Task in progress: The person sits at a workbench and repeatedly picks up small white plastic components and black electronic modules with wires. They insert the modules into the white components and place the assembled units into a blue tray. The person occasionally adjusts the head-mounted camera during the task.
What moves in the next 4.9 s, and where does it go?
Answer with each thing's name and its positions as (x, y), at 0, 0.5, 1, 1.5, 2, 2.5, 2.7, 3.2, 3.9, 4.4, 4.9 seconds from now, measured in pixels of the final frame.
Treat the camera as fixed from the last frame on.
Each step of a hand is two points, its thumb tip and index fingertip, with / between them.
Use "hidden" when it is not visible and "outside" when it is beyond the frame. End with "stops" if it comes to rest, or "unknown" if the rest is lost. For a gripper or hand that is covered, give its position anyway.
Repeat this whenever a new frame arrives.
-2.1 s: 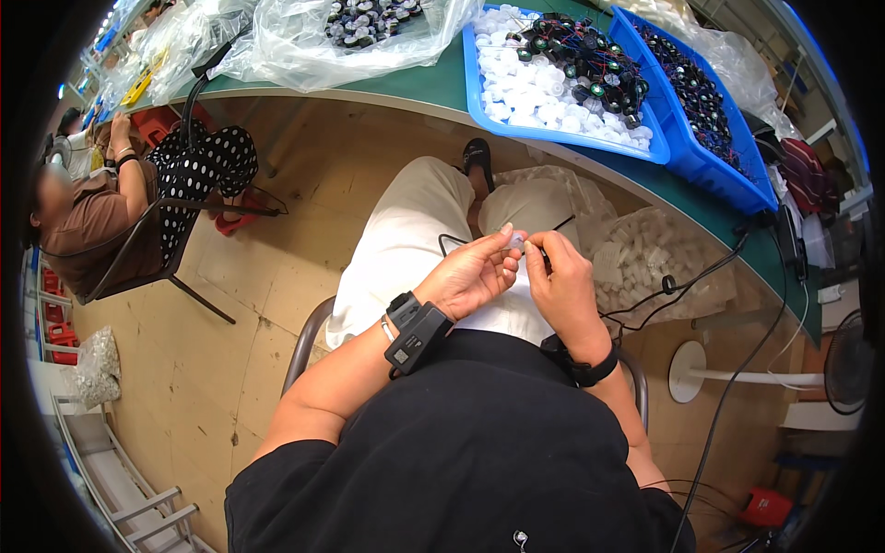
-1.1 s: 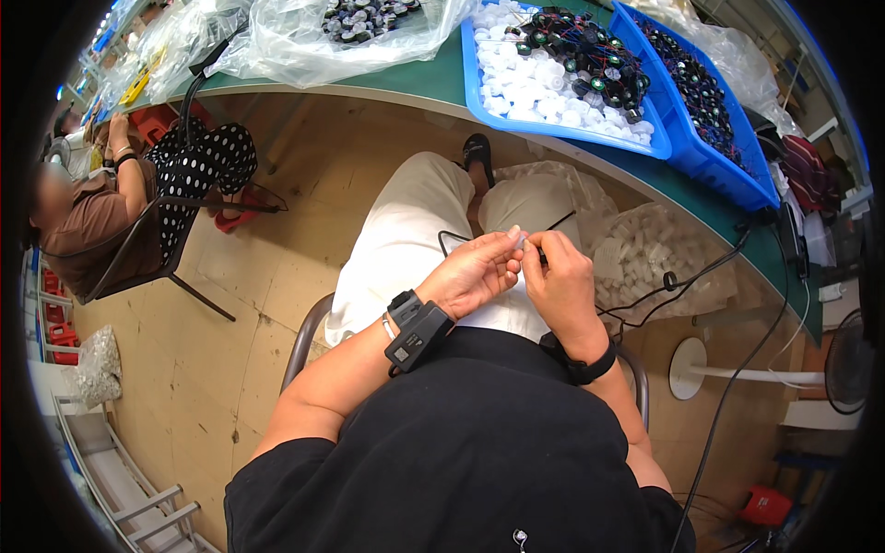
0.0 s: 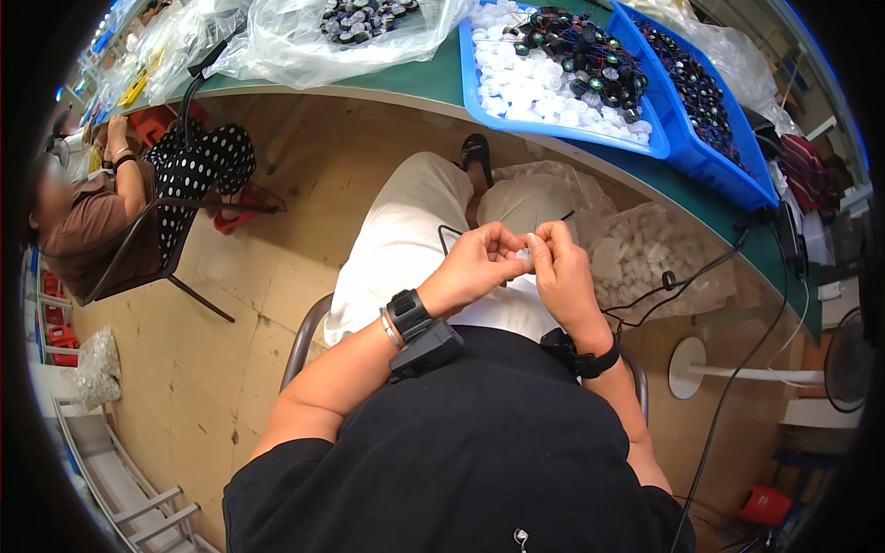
small white plastic cap: (524, 256) (526, 248) (541, 240) (536, 240) (556, 206) (562, 212) (556, 215) (542, 212) (532, 225) (523, 220) hidden
black wired electronic module: hidden hidden (529, 238) (526, 240) (544, 206) (551, 214) (546, 216) (532, 213) (525, 225) (518, 226) (520, 237)
left hand: (529, 258)/(521, 247) (527, 249)/(524, 240) (527, 242)/(534, 229) (528, 250)/(529, 241) (543, 221)/(547, 198) (550, 228)/(555, 202) (545, 230)/(549, 209) (534, 219)/(539, 219) (524, 235)/(527, 222) (506, 215)/(519, 232) (512, 219)/(521, 245)
right hand: (533, 238)/(536, 244) (534, 236)/(536, 237) (544, 229)/(546, 234) (542, 227)/(538, 238) (566, 199)/(552, 206) (568, 206)/(559, 212) (562, 210)/(556, 217) (553, 208)/(545, 218) (541, 225)/(534, 226) (535, 223)/(528, 216) (512, 247)/(523, 230)

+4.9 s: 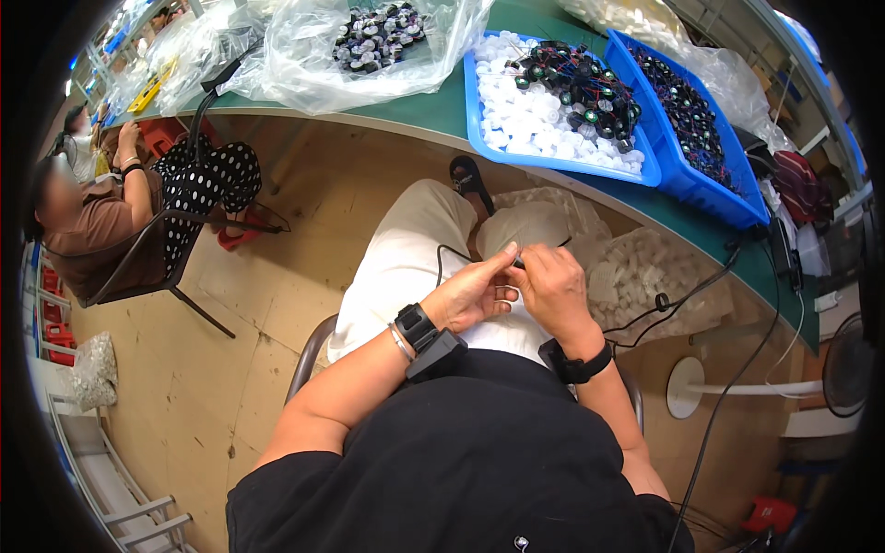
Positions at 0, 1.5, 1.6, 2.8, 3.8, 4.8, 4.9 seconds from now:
small white plastic cap: hidden hidden hidden (524, 99) (515, 253) (520, 260) (521, 260)
black wired electronic module: hidden (632, 149) (630, 149) hidden (562, 288) hidden hidden
left hand: (511, 246)/(520, 270) (545, 122)/(544, 106) (545, 123)/(543, 107) (522, 92)/(522, 97) (501, 239)/(520, 240) (509, 247)/(523, 251) (509, 247)/(524, 252)
right hand: (511, 273)/(521, 256) (635, 126)/(630, 136) (634, 127)/(630, 138) (566, 234)/(559, 236) (540, 268)/(545, 273) stops

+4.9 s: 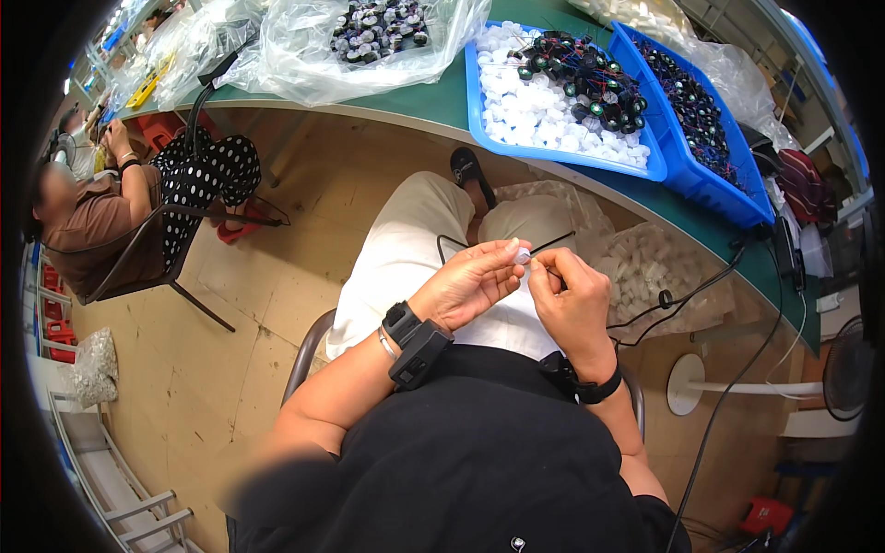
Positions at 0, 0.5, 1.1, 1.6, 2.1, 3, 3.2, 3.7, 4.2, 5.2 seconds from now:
black wired electronic module: hidden (551, 273) (549, 274) (549, 277) (546, 276) (553, 269) (553, 269) (552, 270) (550, 271) (532, 266)
right hand: (538, 265)/(543, 270) (534, 262)/(541, 264) (532, 263)/(538, 265) (533, 266)/(539, 269) (528, 265)/(533, 265) (533, 260)/(531, 266) (532, 262)/(528, 270) (534, 259)/(532, 264) (530, 263)/(531, 268) (526, 263)/(524, 263)

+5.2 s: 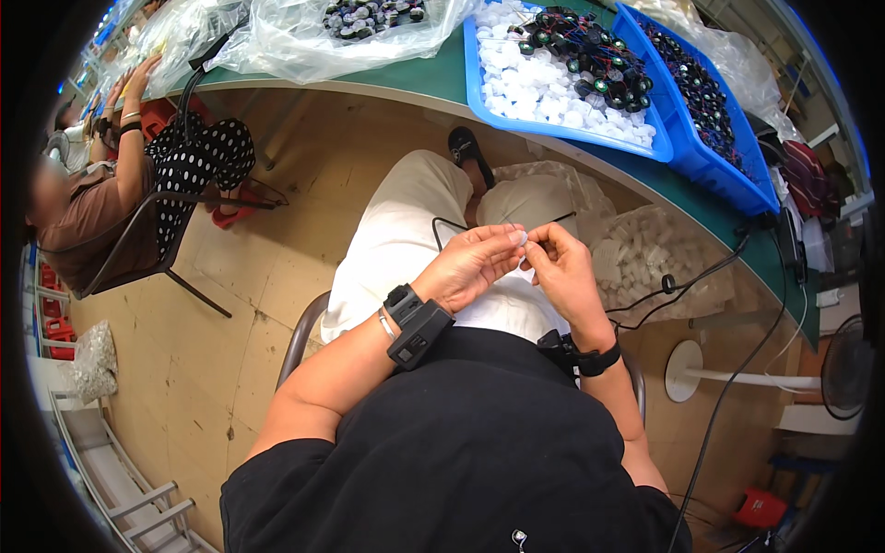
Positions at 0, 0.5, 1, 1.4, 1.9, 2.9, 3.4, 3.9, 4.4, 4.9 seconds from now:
left hand: (513, 232)/(521, 231) (504, 228)/(516, 230) (515, 242)/(518, 230) (519, 252)/(517, 236) (520, 254)/(516, 232) (523, 239)/(527, 233) (525, 244)/(527, 235) stops
right hand: (527, 243)/(524, 244) (529, 237)/(522, 243) (527, 239)/(521, 242) (526, 244)/(518, 243) (524, 240)/(523, 237) (540, 224)/(539, 234) (538, 221)/(535, 234) (537, 224)/(534, 236) (531, 228)/(535, 237) (529, 229)/(533, 240)

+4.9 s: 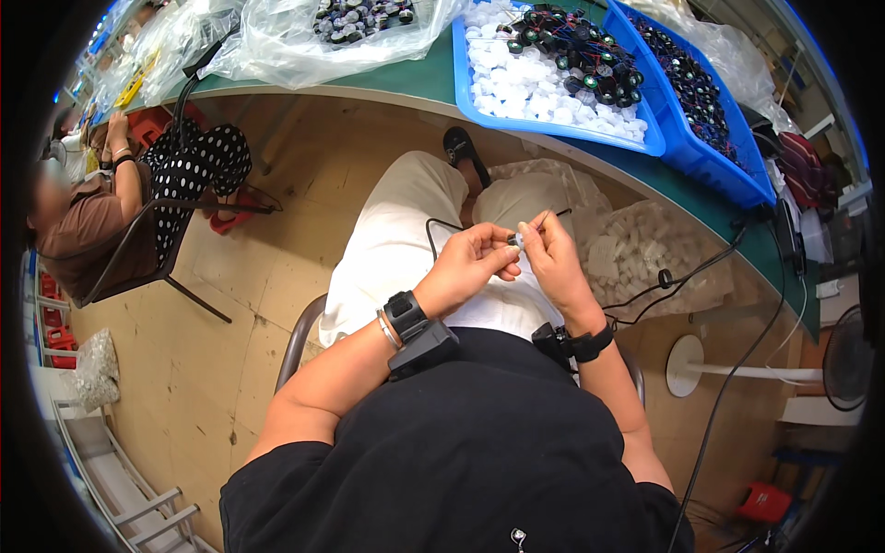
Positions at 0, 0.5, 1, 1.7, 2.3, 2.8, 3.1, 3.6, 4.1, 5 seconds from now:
small white plastic cap: (520, 239) (512, 220) (519, 230) hidden hidden hidden hidden hidden hidden hidden
small white plastic cap: hidden hidden hidden hidden hidden hidden (533, 65) (511, 214) (504, 219) (501, 227)
black wired electronic module: hidden hidden hidden hidden (604, 103) (554, 219) (549, 235) (564, 243) (557, 260) (555, 258)
left hand: (517, 248)/(518, 243) (498, 217)/(516, 232) (506, 215)/(525, 237) (484, 37)/(500, 46) (538, 116)/(537, 109) (541, 113)/(539, 101) (537, 76)/(533, 61) (489, 195)/(521, 211) (488, 204)/(514, 218) (490, 208)/(516, 223)
right hand: (523, 227)/(527, 238) (523, 222)/(517, 223) (505, 248)/(521, 229) (598, 99)/(606, 98) (616, 79)/(611, 90) (562, 189)/(551, 190) (550, 210)/(538, 212) (545, 226)/(546, 221) (531, 241)/(536, 243) (530, 241)/(537, 244)

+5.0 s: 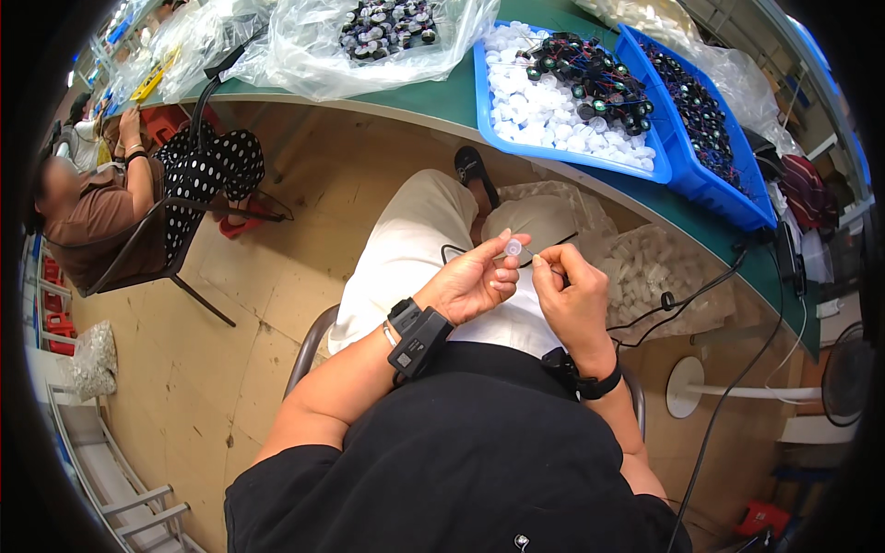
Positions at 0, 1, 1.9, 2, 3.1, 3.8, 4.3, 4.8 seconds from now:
right hand: (541, 262)/(547, 266) (538, 265)/(544, 269) (537, 261)/(542, 263) (537, 259)/(542, 262) (534, 263)/(536, 265) (532, 257)/(538, 256) (530, 257)/(533, 260) (531, 261)/(529, 260)

